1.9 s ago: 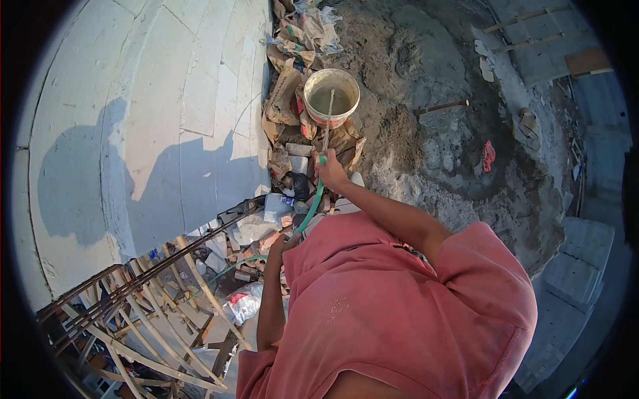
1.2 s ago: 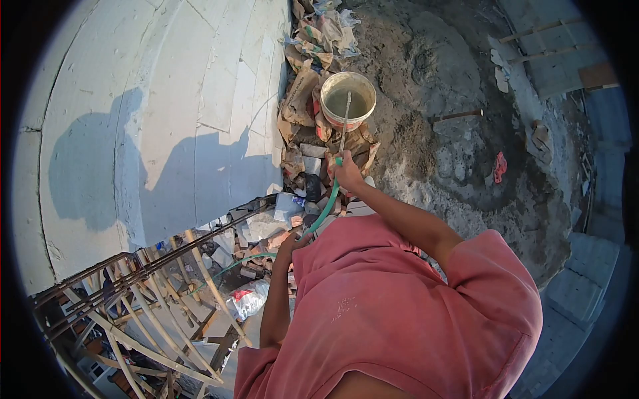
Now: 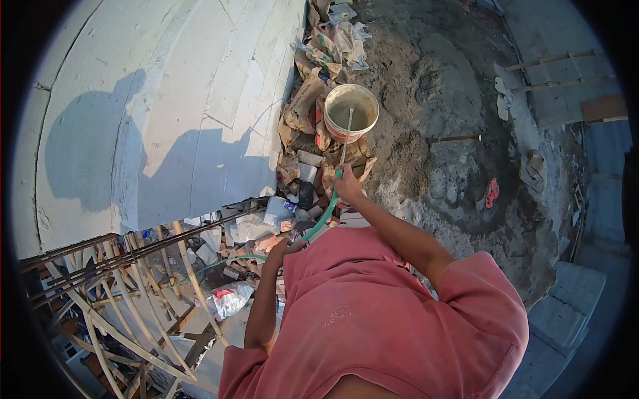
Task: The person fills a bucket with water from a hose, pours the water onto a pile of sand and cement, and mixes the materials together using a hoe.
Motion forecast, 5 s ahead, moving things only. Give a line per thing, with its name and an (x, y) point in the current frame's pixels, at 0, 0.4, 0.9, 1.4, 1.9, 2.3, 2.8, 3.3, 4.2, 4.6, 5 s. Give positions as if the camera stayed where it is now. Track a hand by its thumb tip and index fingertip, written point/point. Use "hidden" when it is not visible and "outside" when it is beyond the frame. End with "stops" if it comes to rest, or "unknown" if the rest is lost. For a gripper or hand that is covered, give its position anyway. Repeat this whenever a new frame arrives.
green garden hose: (329, 212) (328, 213) (329, 214) (327, 215) (327, 215) (325, 217) (322, 219) (322, 223) (329, 210) (329, 214) (328, 216)
left hand: (304, 240)/(292, 243) (305, 241)/(292, 244) (303, 241)/(291, 245) (303, 242)/(291, 245) (304, 243)/(291, 245) (305, 239)/(293, 242) (304, 242)/(294, 241) (296, 240)/(291, 243) (297, 237)/(296, 235) (297, 235)/(297, 229) (303, 241)/(296, 243)

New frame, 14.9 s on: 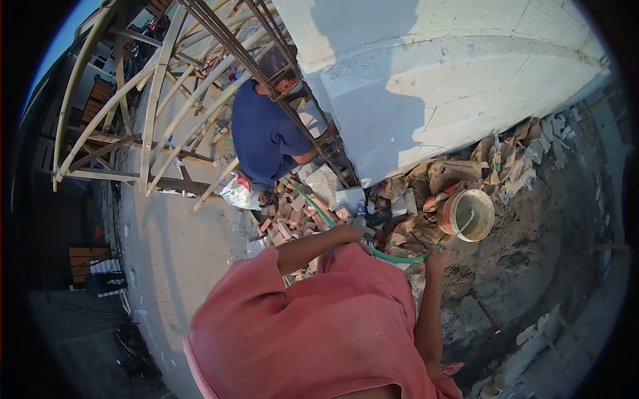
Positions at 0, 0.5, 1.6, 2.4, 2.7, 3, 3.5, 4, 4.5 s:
green garden hose: (393, 259) (391, 260) (415, 267) (419, 266) (396, 238) (320, 200) (232, 167) (264, 111) hidden
left hand: (368, 252)/(356, 240) (369, 254)/(352, 242) (369, 255)/(356, 240) (372, 254)/(362, 241) (385, 236)/(379, 233) (392, 222)/(389, 218) (257, 182)/(257, 187) (300, 93)/(303, 98) (359, 67)/(358, 69)
right hand: (433, 246)/(439, 242) (434, 245)/(439, 243) (433, 248)/(440, 248) (435, 249)/(440, 248) (454, 236)/(455, 234) (467, 224)/(464, 223) (375, 54)/(425, 39) (301, 66)/(339, 20) (299, 58)/(333, 22)

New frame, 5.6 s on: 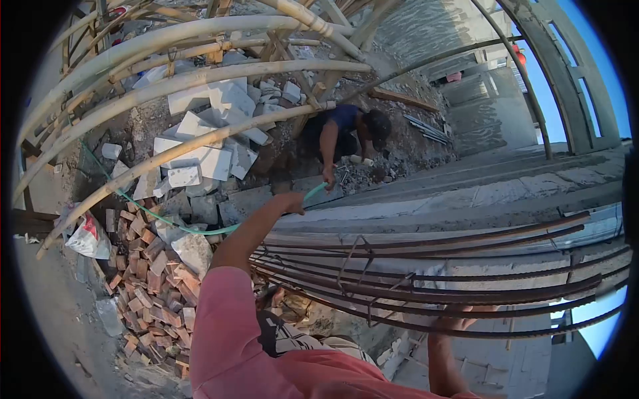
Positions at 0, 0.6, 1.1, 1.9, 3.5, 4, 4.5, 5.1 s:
green garden hose: (225, 230) (230, 189) (220, 191) (220, 191) (220, 191) (220, 191) hidden hidden
left hand: (300, 211)/(300, 196) (266, 214)/(266, 199) (248, 221)/(245, 206) (203, 290)/(195, 290) unknown
right hand: (472, 300)/(491, 289) (481, 331)/(496, 328) (482, 342)/(493, 339) (482, 322)/(483, 310) unknown

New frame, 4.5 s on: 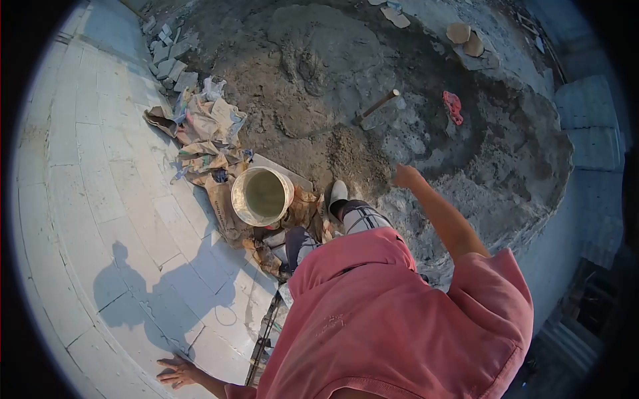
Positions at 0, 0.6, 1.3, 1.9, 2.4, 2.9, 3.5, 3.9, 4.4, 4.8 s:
wooden-handled hoe: (376, 106) (373, 106) (378, 93) outside (296, 10) (328, 32) (288, 18) (324, 37) (299, 31) (319, 44)
left hand: (173, 356)/(155, 360) (214, 231)/(209, 238) (272, 78)/(274, 89) outside (303, 12)/(300, 16) (337, 29)/(335, 33) (293, 20)/(291, 22) (338, 34)/(337, 39) (308, 36)/(306, 38) (337, 40)/(336, 44)
right hand: (391, 182)/(398, 167) (383, 95)/(386, 91) (390, 92)/(391, 93) outside (288, 7)/(290, 7) (322, 30)/(324, 29) (281, 14)/(283, 14) (316, 36)/(318, 32) (285, 25)/(288, 25) (308, 43)/(311, 42)

